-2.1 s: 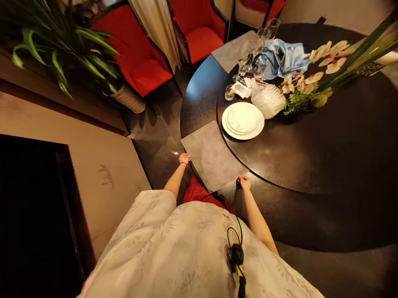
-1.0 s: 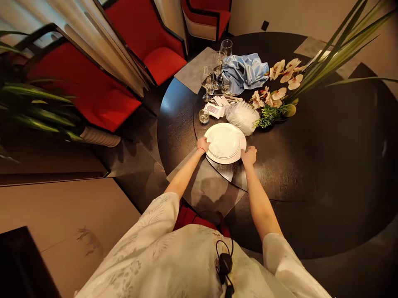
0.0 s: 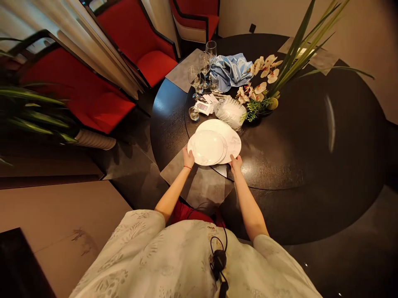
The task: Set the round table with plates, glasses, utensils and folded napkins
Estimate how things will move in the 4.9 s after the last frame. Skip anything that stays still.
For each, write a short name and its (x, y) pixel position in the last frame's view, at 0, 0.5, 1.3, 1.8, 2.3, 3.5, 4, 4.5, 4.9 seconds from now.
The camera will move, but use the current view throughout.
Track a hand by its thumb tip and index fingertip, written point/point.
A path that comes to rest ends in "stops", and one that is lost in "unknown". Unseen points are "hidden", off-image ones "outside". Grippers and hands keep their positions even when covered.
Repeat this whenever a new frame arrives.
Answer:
large white dinner plate: (220, 145) (293, 219) (259, 221) (221, 206) (194, 184) (199, 177) (198, 177) (194, 178) (195, 179)
small white plate: (207, 147) (232, 164) (248, 167) (186, 175) (143, 187) (197, 176) (197, 175) (194, 177) (195, 178)
small white plate: hidden (234, 167) (248, 169) (248, 166) stops
left hand: (190, 151)/(189, 148) (216, 163)/(217, 160) (231, 165)/(233, 164) (175, 184)/(173, 182) (138, 202)/(133, 203) (190, 185)/(188, 184) (187, 180)/(178, 178) (183, 184)/(176, 182) (179, 179)/(173, 178)
right hand: (231, 154)/(233, 154) (301, 248)/(307, 242) (273, 246)/(274, 238) (234, 230)/(233, 221) (195, 204)/(195, 199) (215, 190)/(214, 190) (213, 182)/(217, 180) (208, 185)/(213, 182) (214, 181)/(216, 178)

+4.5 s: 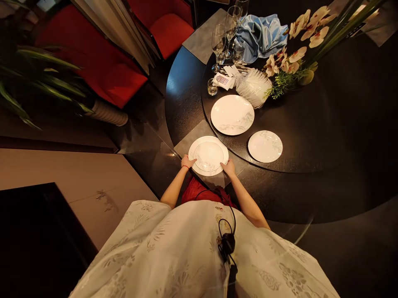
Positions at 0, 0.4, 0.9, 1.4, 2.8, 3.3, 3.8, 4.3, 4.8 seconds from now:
small clear glass: (213, 87) (213, 87) (213, 87) (219, 113) (196, 116) stops
stemmed wine glass: hidden hidden hidden (219, 62) (219, 106) (176, 118) stops
white wet wipe packet: (223, 81) (223, 81) (223, 81) (223, 81) (223, 81) (223, 81) (223, 81) (253, 134) (249, 140)
left hand: (196, 160)/(190, 158) (194, 155)/(188, 154) (209, 119)/(209, 115) (223, 119)/(214, 108) (220, 114)/(221, 110) (184, 120)/(183, 120) (187, 131)/(186, 127) (232, 154)/(234, 148) (229, 151)/(229, 146)
right hand: (221, 164)/(226, 161) (229, 159)/(230, 157) (239, 157)/(236, 151) (278, 175)/(272, 167) unknown

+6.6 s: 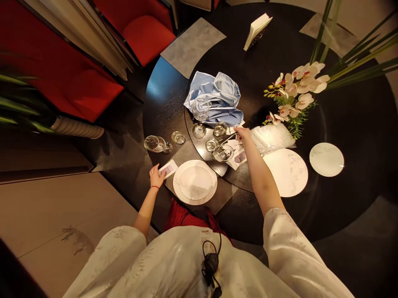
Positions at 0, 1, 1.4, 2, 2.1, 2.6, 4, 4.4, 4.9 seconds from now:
white chopstick rest: (237, 127) (229, 194) (225, 193) stops
dark chopsticks: hidden hidden hidden hidden hidden (230, 157) (211, 217) (210, 208) (211, 201)
left hand: (164, 171)/(160, 164) (175, 191)/(175, 192) (181, 193)/(179, 195) (167, 181)/(164, 173) (168, 178)/(165, 167) (172, 178)/(168, 169) (218, 208)/(221, 201) (209, 199)/(209, 193) (207, 211)/(206, 212)
right hand: (233, 129)/(235, 131) (226, 192)/(226, 194) (225, 199)/(228, 195) (226, 199)/(227, 194) (226, 199)/(227, 194) (231, 166)/(232, 163) (204, 241)/(207, 243) (204, 212)/(209, 218) (214, 203)/(215, 204)

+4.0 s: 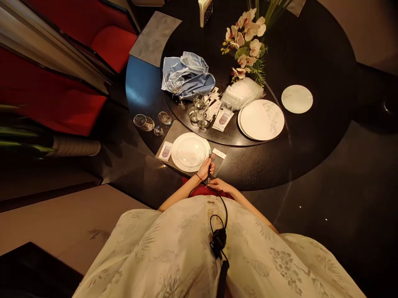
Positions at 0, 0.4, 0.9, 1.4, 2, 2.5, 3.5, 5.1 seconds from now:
slim white toothpick packet: hidden hidden hidden hidden (213, 105) (219, 108) (211, 168) (211, 171)
light blue cloth napkin: hidden hidden hidden (192, 69) (192, 69) (192, 69) (192, 69) (337, 192)
left hand: (212, 158)/(215, 155) (206, 158)/(205, 156) (208, 172)/(207, 172) (211, 173)/(209, 173) (204, 164)/(203, 165) (202, 159)/(202, 160) (199, 165)/(200, 166) (354, 265)/(351, 235)
right hand: (207, 185)/(212, 189) (205, 171)/(211, 175) (213, 165)/(213, 165) (224, 157)/(224, 154) (213, 114)/(211, 114) (219, 116)/(218, 116) (209, 169)/(213, 171) unknown

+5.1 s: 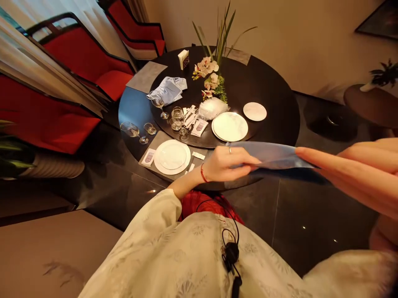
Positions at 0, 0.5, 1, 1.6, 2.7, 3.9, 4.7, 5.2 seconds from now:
light blue cloth napkin: (274, 156) (286, 188) (279, 166) (245, 141) (257, 154) (240, 172) stops
left hand: (251, 165)/(252, 152) (274, 206)/(267, 186) (244, 168)/(248, 169) (225, 164)/(223, 158) (236, 181)/(238, 180) (223, 193)/(219, 197) (223, 205)/(224, 209) (231, 177)/(232, 182)

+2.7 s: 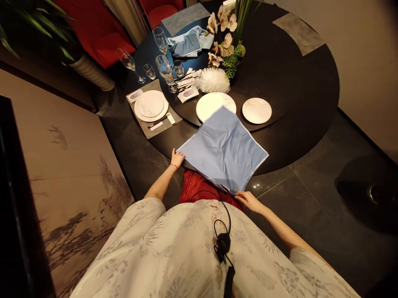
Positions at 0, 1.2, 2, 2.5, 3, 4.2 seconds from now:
light blue cloth napkin: (224, 151) (200, 156) (196, 158) (197, 154) (210, 159) (203, 153)
left hand: (184, 158)/(187, 159) (165, 158)/(161, 158) (157, 164)/(155, 167) (176, 147)/(172, 152) (210, 135)/(208, 138) (203, 170)/(204, 170)
right hand: (235, 196)/(239, 201) (219, 136)/(219, 138) (211, 135)/(212, 138) (209, 134)/(212, 138) (238, 167)/(235, 167) unknown

